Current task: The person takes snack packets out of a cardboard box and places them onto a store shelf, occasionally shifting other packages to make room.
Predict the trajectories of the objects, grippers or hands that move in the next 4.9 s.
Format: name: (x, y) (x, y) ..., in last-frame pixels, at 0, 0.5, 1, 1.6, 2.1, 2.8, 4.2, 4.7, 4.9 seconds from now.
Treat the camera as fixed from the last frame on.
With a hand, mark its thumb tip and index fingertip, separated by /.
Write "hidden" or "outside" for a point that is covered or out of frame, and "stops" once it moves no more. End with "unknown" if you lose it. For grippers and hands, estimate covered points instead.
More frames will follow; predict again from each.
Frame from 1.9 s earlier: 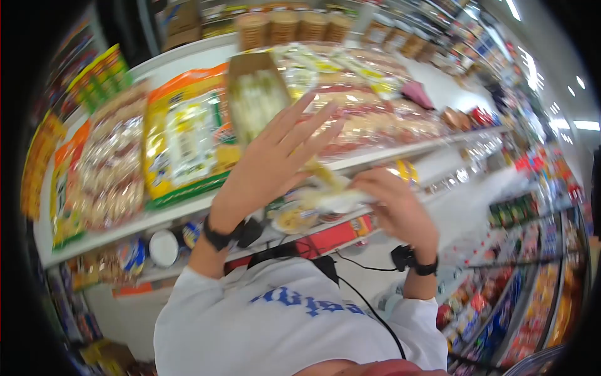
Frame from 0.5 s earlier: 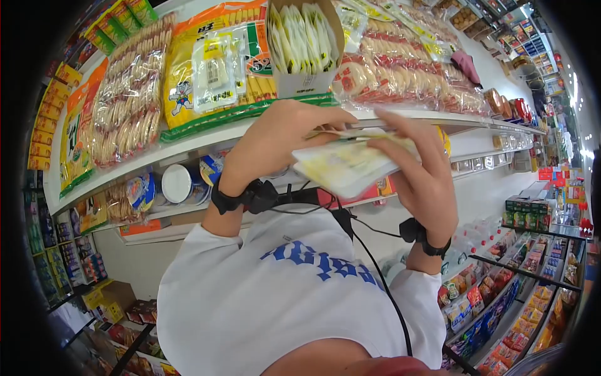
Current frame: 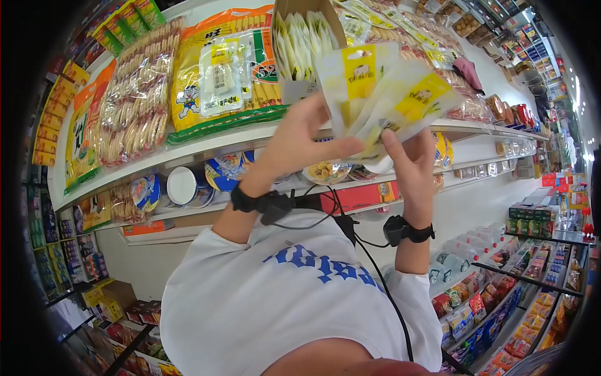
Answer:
bunch of yellow-white snack packets: (383, 102) (364, 105) (395, 43) (344, 26) (338, 26) (333, 30) (325, 42) hidden hidden
left hand: (358, 147)/(356, 91) (371, 127)/(372, 104) (345, 88)/(341, 46) (328, 88)/(325, 60) (330, 89)/(324, 64) (327, 89)/(319, 67) (329, 85)/(320, 71) (291, 42)/(269, 30) (295, 39)/(281, 29)
right hand: (384, 135)/(389, 111) (356, 134)/(376, 96) (399, 51)/(404, 41) (343, 30)/(359, 9) (332, 27)/(348, 12) (334, 34)/(347, 25) (324, 43)/(335, 34) (355, 17)/(354, 14) (341, 26)/(322, 25)

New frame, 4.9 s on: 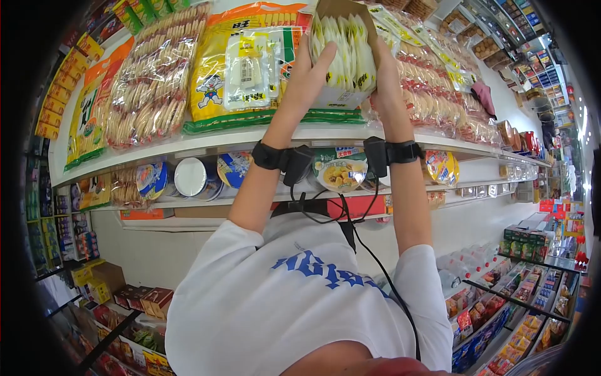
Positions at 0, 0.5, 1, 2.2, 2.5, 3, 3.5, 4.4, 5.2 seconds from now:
yellow-white snack packet: hidden hidden hidden (402, 131) (393, 125) (360, 113) (371, 122) (386, 154) (362, 126)
yellow-white snack packet: hidden hidden (461, 68) (461, 68) (461, 68) (440, 85) (463, 108) (404, 146) (376, 121)
yellow-white snack packet: hidden hidden hidden (450, 48) (450, 48) (450, 48) (450, 48) hidden (436, 48)
left hand: (336, 46)/(319, 31) (341, 64)/(320, 32) (345, 69)/(320, 36) (395, 141)/(422, 91) (390, 136)/(389, 120) (360, 123)/(359, 95) (372, 123)/(376, 103) (400, 159)/(403, 132) (369, 132)/(369, 106)
right hand: (379, 39)/(358, 34) (386, 42)/(363, 33) (385, 44)/(362, 34) (423, 153)/(423, 140) (460, 91)/(467, 75) (428, 101)/(444, 87) (473, 128)/(479, 123) (410, 121)/(413, 117) (435, 66)/(444, 59)

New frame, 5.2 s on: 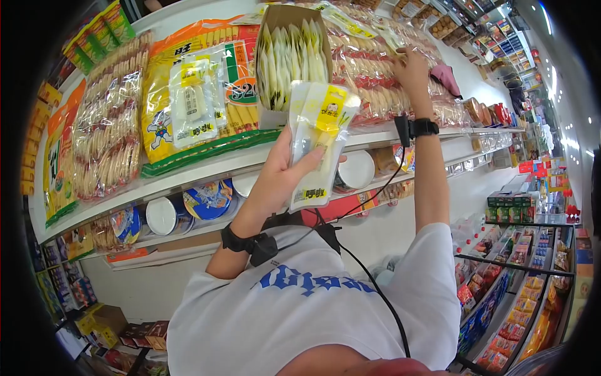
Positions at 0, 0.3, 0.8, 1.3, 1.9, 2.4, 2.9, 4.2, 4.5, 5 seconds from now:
yellow-white snack packet: (315, 143) (318, 143) (328, 143) (352, 158) (339, 146) (297, 127) (295, 127) (333, 152) (344, 159) (296, 129)
yellow-white snack packet: (389, 38) (401, 57) (358, 169) (378, 158) (366, 147) (315, 129) (310, 129) hidden hidden hidden
yellow-white snack packet: (349, 23) (349, 23) (349, 23) (349, 23) (349, 23) (349, 23) (356, 26) (361, 163) (352, 162) (304, 130)
left hand: (322, 149)/(320, 118) (319, 140)/(323, 118) (329, 140)/(337, 126) (354, 172)/(347, 141) (344, 173)/(334, 134) (313, 148)/(307, 118) (308, 145)/(299, 112) (330, 157)/(337, 136) (345, 160)/(348, 140) (317, 156)/(308, 119)
right hand: (390, 56)/(399, 47) (411, 77)/(414, 71) (392, 157)/(394, 156) (392, 166)/(395, 140) (359, 145)/(349, 121) (387, 48)/(403, 37) (355, 48)/(367, 33) (372, 168)/(366, 168) (376, 163)/(354, 156) (381, 42)/(378, 31)

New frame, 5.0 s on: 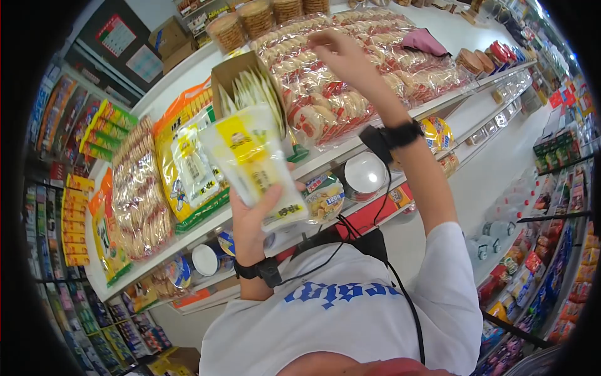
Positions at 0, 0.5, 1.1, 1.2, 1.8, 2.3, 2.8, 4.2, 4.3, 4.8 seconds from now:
yellow-white snack packet: (255, 169) (234, 160) (229, 160) (231, 160) (242, 162) (229, 167) (208, 171) (215, 170) (215, 171) (218, 181)
yellow-white snack packet: (259, 169) (238, 160) (230, 158) (231, 158) (236, 157) (223, 163) (206, 169) hidden hidden hidden
yellow-white snack packet: (235, 54) (235, 54) (234, 56) (234, 57) (228, 62) (238, 45) (242, 16) (217, 168) (217, 169) (221, 179)
left hand: (279, 186)/(267, 156) (257, 165)/(244, 145) (249, 172)/(236, 151) (250, 173)/(237, 150) (259, 183)/(247, 156) (245, 182)/(235, 156) (219, 183)/(216, 157) (219, 183)/(215, 165) (220, 184)/(216, 167) (224, 195)/(214, 181)
right hand: (315, 47)/(310, 38) (258, 77)/(245, 69) (238, 67)/(235, 47) (236, 67)/(233, 48) (228, 68)/(233, 55) (234, 40)/(231, 32) outside (210, 44)/(216, 62) (207, 50)/(211, 69) (219, 74)/(213, 66)

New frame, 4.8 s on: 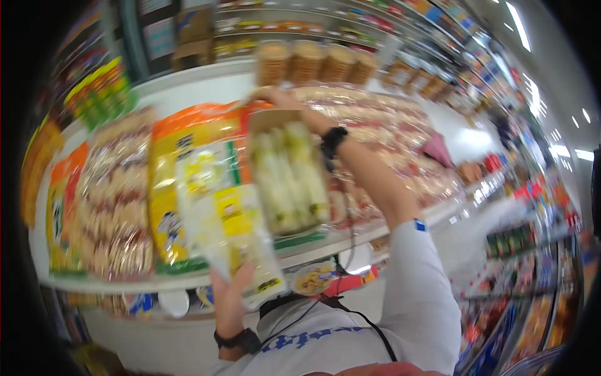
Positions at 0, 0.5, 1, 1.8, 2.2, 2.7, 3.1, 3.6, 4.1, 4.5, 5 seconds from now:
yellow-white snack packet: (239, 244) (262, 251) (323, 252) (332, 256) (321, 253) (334, 242) (339, 253) (355, 253) (392, 226) (397, 223) (388, 230)
yellow-white snack packet: (244, 244) (270, 254) hidden hidden hidden hidden hidden hidden hidden hidden hidden
yellow-white snack packet: (250, 100) (322, 80) (304, 245) hidden hidden hidden hidden hidden hidden hidden hidden
left hand: (248, 266)/(230, 240) (274, 273)/(256, 240) (275, 270)/(272, 245) (317, 268)/(300, 239) (327, 272)/(299, 240) (339, 269)/(323, 243) (346, 262)/(334, 235) (356, 275)/(344, 236) (334, 216)/(323, 178) (336, 211)/(316, 175) (340, 214)/(327, 170)
right hand: (258, 111)/(252, 95) (352, 75)/(350, 66) (372, 314)/(364, 322) (344, 316)/(370, 309) (328, 310)/(365, 254) (339, 290)/(354, 241) (335, 285)/(347, 241) (341, 287)/(347, 251) (387, 247)/(391, 226) (389, 247)/(394, 230) (387, 255)/(386, 225)

